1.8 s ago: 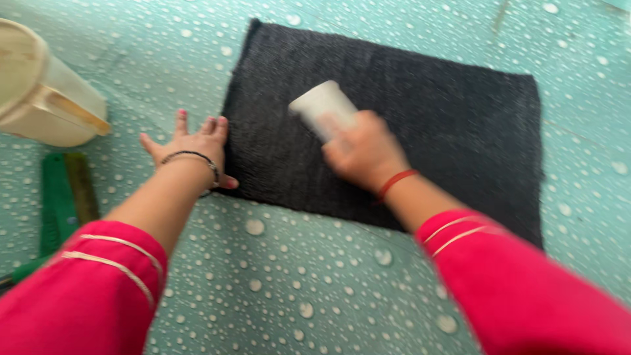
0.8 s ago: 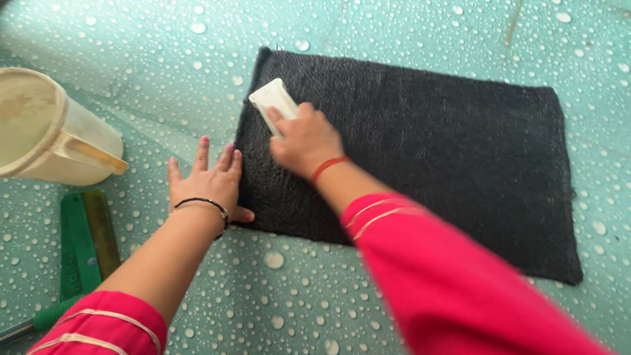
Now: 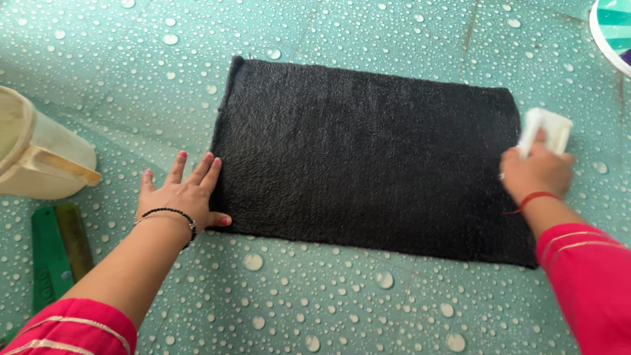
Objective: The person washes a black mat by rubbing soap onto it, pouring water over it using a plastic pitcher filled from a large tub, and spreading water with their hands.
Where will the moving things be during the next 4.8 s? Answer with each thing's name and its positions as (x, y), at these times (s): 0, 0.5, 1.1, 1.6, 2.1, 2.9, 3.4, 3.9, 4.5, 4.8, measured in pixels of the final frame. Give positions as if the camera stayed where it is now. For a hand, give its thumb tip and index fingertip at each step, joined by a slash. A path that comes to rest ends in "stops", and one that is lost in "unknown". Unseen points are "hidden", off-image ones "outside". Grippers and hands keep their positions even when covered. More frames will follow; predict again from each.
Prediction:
white scrub brush: (543, 138) (268, 159) (403, 225) (573, 262) outside stops
cream plastic pitcher: (41, 146) (41, 146) (41, 146) (41, 146) outside (93, 141) (92, 159) (124, 152) (217, 136) (431, 206)
left hand: (230, 225)/(217, 159) (226, 224)/(228, 180) (193, 234)/(196, 201) (192, 197)/(195, 166) (49, 200)/(21, 157) (71, 184)/(88, 192) (79, 194)/(95, 201) (199, 204)/(196, 180) (246, 206)/(246, 181) (421, 229)/(419, 205)
right hand: (509, 149)/(536, 125) (266, 186)/(267, 154) (409, 252)/(397, 222) (544, 271)/(567, 245) (456, 207)/(471, 180) (263, 153)/(250, 155) (294, 154)/(298, 165) (275, 165)/(266, 171) (271, 172)/(266, 163) (450, 222)/(449, 214)

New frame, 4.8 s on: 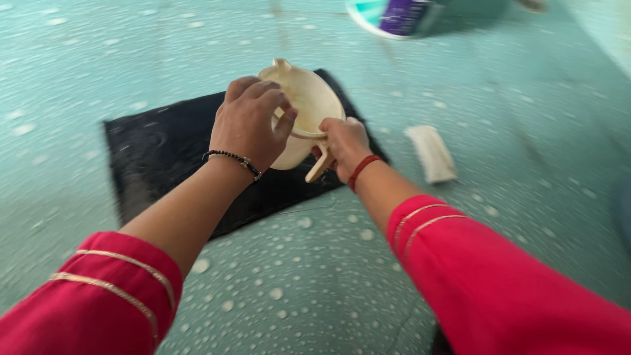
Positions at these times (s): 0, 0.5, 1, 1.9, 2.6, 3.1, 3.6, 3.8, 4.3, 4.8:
cream plastic pitcher: (301, 113) (541, 143) outside outside outside outside (268, 70) (167, 120) (72, 220) (65, 239)
left hand: (293, 115)/(285, 105) (472, 109)/(450, 89) outside outside outside outside (231, 69)/(223, 57) (120, 120)/(112, 103) (48, 249)/(46, 233) outside/(8, 228)
right hand: (323, 124)/(325, 125) (574, 157)/(569, 153) outside outside outside outside (316, 71)/(316, 59) (214, 119)/(212, 104) (106, 204)/(111, 190) (35, 199)/(40, 192)

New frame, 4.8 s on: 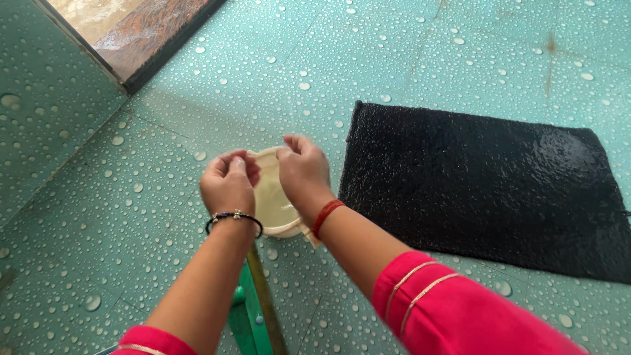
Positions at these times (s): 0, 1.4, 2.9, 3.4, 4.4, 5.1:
left hand: (239, 156)/(245, 154) (412, 158)/(402, 127) (237, 121)/(242, 111) (227, 124)/(243, 119) (410, 150)/(408, 123) (346, 155)/(309, 131)
right hand: (283, 151)/(283, 142) (565, 206)/(605, 200) (252, 108)/(246, 111) (261, 130)/(254, 122) (498, 165)/(518, 147) (417, 188)/(433, 159)

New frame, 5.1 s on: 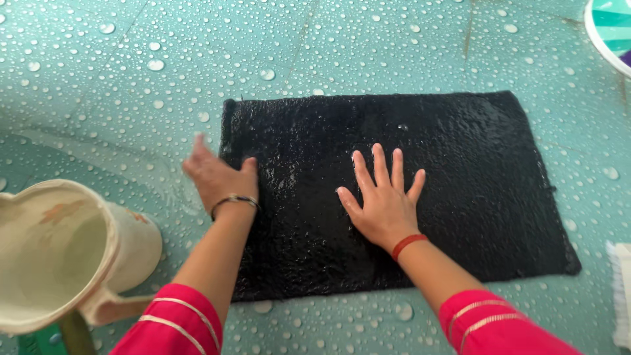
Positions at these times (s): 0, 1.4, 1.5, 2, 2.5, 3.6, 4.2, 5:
cream plastic pitcher: (71, 254) (71, 254) (71, 254) (71, 254) (71, 254) (71, 254) (88, 197) hidden
black mat: (389, 192) (389, 192) (362, 204) (353, 220) (299, 162) (344, 144) stops
left hand: (256, 162)/(203, 139) (260, 175)/(252, 114) (258, 166)/(252, 128) (244, 178)/(266, 170) (107, 64)/(152, 69) (75, 208)/(3, 169) (82, 214)/(89, 180) unknown
right hand: (342, 193)/(359, 154) (442, 173)/(442, 113) (440, 172)/(442, 118) (408, 149)/(398, 91) (418, 66)/(434, 62) (326, 158)/(333, 147) (236, 151)/(236, 161) unknown

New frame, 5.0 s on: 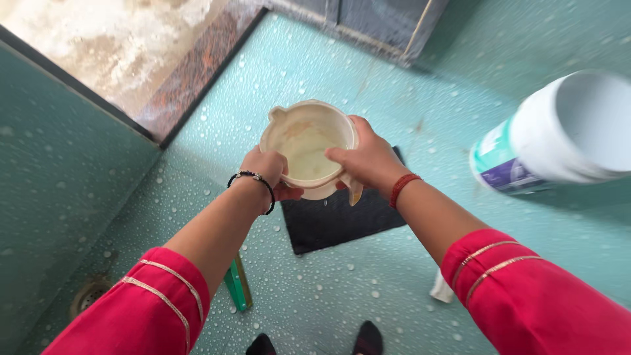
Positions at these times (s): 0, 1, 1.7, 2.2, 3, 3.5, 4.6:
cream plastic pitcher: (311, 150) (298, 4) (258, 23) hidden hidden hidden hidden
left hand: (283, 167)/(287, 144) (231, 35)/outside (300, 149)/(186, 102) (367, 1)/(234, 30) (392, 102)/(281, 11) (316, 77)/(218, 92) (227, 152)/(125, 153)
right hand: (333, 155)/(345, 125) (381, 42)/(365, 25) (335, 17)/(313, 58) outside/(369, 10) (384, 47)/(375, 46) outside/(374, 14) (392, 6)/(398, 17)

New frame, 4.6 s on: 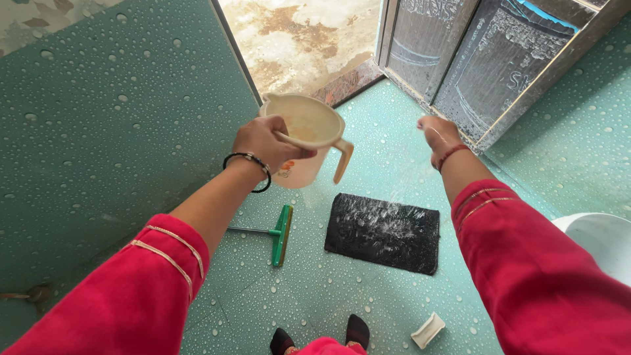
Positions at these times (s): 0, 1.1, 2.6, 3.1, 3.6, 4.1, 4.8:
cream plastic pitcher: (302, 138) (401, 161) (396, 172) outside outside outside outside
left hand: (313, 157)/(286, 145) (410, 187)/(386, 160) (402, 193)/(384, 167) outside/(609, 347) outside outside outside
right hand: (418, 120)/(425, 124) (480, 162)/(473, 167) (468, 159)/(443, 168) outside outside outside outside

